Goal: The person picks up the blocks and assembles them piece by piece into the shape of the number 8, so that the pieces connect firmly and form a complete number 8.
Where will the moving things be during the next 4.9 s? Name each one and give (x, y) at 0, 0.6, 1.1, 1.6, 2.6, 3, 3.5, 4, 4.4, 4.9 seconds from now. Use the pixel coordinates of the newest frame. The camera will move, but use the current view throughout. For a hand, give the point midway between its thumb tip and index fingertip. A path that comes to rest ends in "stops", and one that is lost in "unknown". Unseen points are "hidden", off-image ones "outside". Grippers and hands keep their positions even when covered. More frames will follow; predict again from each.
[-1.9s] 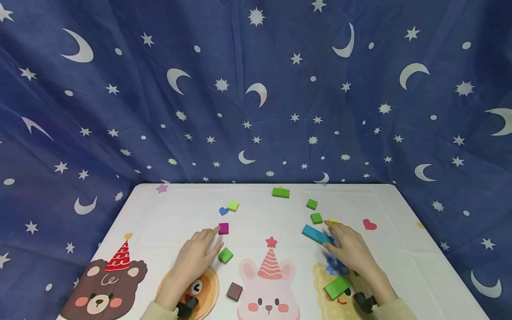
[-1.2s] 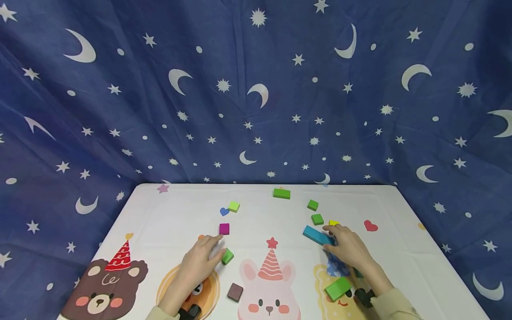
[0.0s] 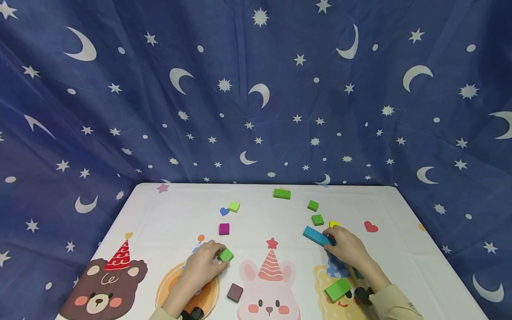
long blue block: (316, 236) (316, 235) (316, 235) (313, 233) (302, 229) (296, 228) (288, 228) (281, 228) (279, 229) (277, 231)
small green square block: (226, 255) (226, 255) (226, 254) (229, 251) (243, 244) (249, 242) (254, 239) (259, 239) stops
left hand: (227, 256) (226, 257) (226, 256) (228, 252) (242, 244) (248, 242) (253, 240) (258, 239) stops
right hand: (324, 241) (323, 240) (323, 240) (320, 237) (308, 233) (302, 231) (295, 230) (287, 231) (284, 231) (283, 232)

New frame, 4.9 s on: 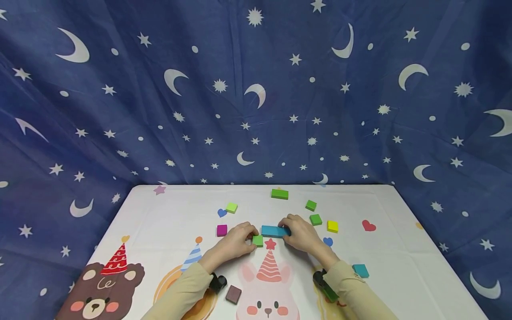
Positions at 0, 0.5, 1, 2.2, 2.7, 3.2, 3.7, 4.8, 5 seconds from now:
right hand: (281, 232) (280, 231) (280, 231) (306, 232) (322, 236) (333, 232) (331, 225) stops

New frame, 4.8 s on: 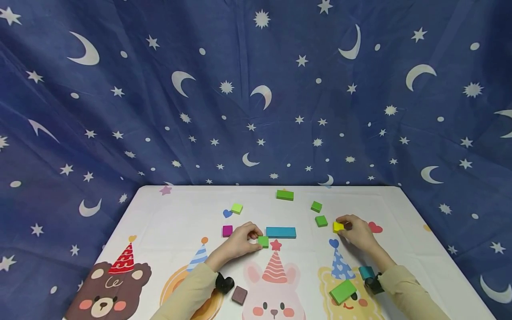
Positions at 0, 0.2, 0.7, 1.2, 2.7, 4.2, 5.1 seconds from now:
yellow square block: (338, 227) (338, 227) (338, 228) (334, 227) (310, 232) (301, 240) (300, 241)
right hand: (337, 226) (338, 226) (338, 226) (333, 225) (308, 232) (300, 241) (299, 241)

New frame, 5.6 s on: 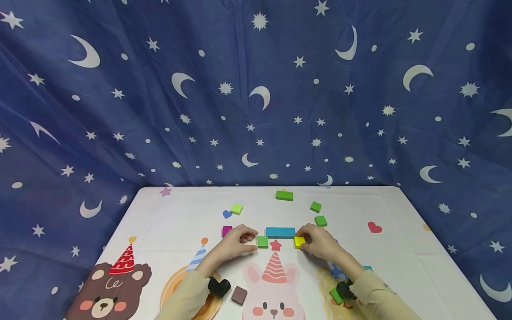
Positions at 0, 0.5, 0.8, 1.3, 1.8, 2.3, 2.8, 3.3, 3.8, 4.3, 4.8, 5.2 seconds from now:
brown square block: (239, 295) (239, 295) (239, 295) (239, 295) (239, 295) (240, 295) (240, 295) (239, 295) (239, 294) (241, 289) (246, 281) (251, 276)
left hand: (257, 241) (249, 249) (245, 256) (241, 267) (239, 279) (239, 289) (238, 294) (238, 295) (238, 294) (239, 289) (245, 281) (249, 275)

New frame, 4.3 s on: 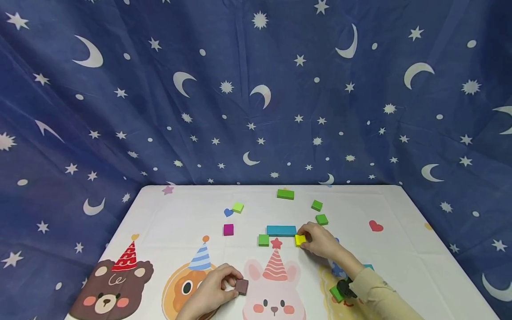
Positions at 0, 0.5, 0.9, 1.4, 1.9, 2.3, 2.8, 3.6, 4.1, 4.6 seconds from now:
brown square block: (242, 286) (247, 279) (252, 274) (257, 265) (261, 257) (263, 253) stops
left hand: (240, 286) (245, 278) (250, 273) (255, 265) (259, 257) (261, 254) stops

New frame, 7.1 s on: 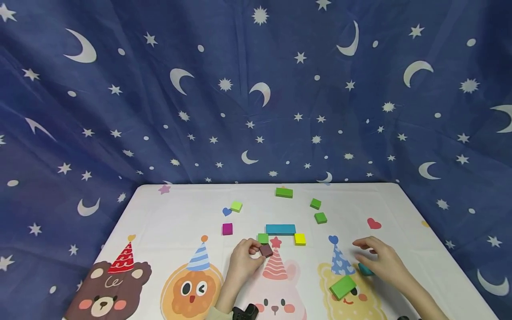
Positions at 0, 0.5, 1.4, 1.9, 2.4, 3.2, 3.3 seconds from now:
teal square block: (366, 269) (366, 269) (367, 267) (367, 267) (367, 267) (357, 258) (355, 258)
right hand: (352, 250) (359, 263) (362, 268) (365, 269) (365, 269) (355, 259) (354, 258)

